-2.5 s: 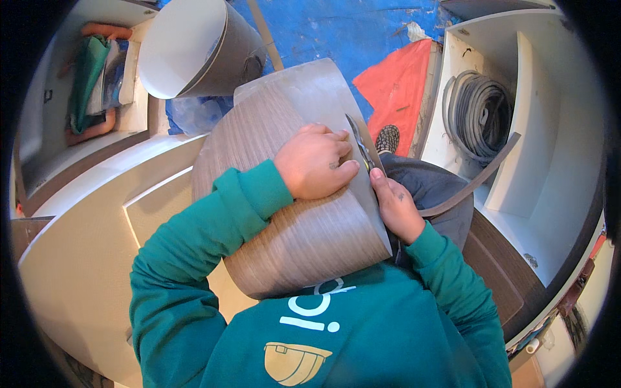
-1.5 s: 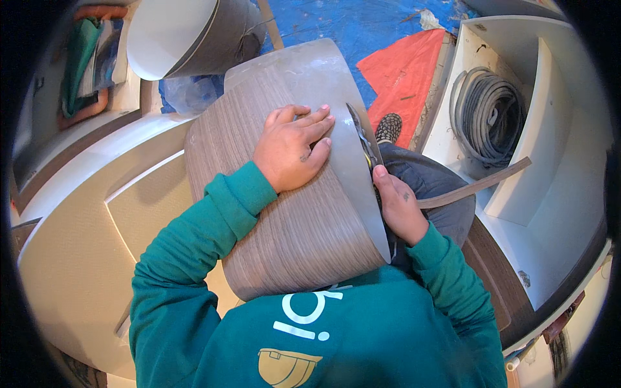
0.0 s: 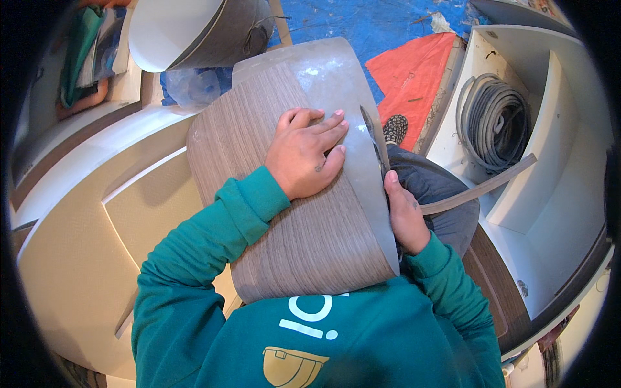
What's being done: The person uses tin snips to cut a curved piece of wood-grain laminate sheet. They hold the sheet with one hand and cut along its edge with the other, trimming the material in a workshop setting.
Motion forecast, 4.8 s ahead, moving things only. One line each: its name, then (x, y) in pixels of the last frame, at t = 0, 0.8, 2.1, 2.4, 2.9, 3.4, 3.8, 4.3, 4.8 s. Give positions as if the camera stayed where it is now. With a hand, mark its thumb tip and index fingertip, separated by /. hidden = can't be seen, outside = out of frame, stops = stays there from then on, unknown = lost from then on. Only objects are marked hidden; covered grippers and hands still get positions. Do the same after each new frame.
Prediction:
wood-grain laminate sheet: (293, 173) (292, 171) (292, 166) (292, 165) (293, 164) (304, 165) (306, 165) (297, 162) (287, 166)
tin snips: (380, 160) (379, 158) (377, 155) (377, 155) (376, 156) (373, 153) (369, 153) (369, 154) (379, 156)
right hand: (393, 168)/(367, 185) (392, 169)/(367, 185) (388, 170)/(366, 182) (387, 170)/(365, 183) (386, 170)/(362, 185) (382, 170)/(359, 184) (380, 170)/(356, 187) (379, 169)/(359, 183) (389, 170)/(367, 182)

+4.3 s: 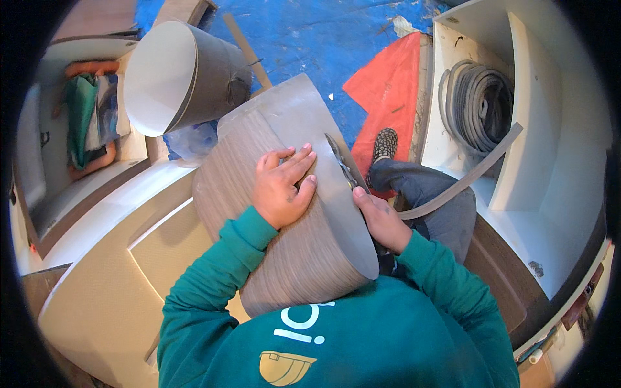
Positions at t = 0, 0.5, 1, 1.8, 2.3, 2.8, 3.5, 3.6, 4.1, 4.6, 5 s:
right hand: (358, 188)/(347, 204) (365, 187)/(352, 202) (366, 186)/(352, 202) (366, 189)/(353, 204) (365, 188)/(350, 205) (363, 184)/(351, 200) (362, 182)/(348, 202) (362, 182)/(347, 201) (361, 179)/(346, 198) (361, 177)/(346, 197) (359, 174)/(343, 193)

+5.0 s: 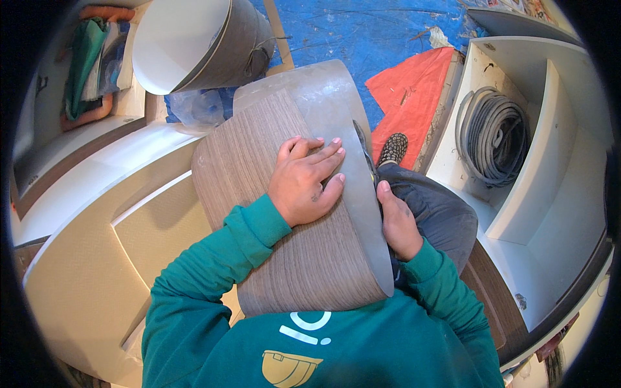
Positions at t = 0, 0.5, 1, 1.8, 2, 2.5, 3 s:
tin snips: (373, 168) (372, 165) (371, 163) (370, 160) stops
right hand: (384, 181)/(360, 195) (384, 176)/(360, 192) (384, 176)/(362, 190) (381, 173)/(360, 190) (381, 170)/(359, 188) stops

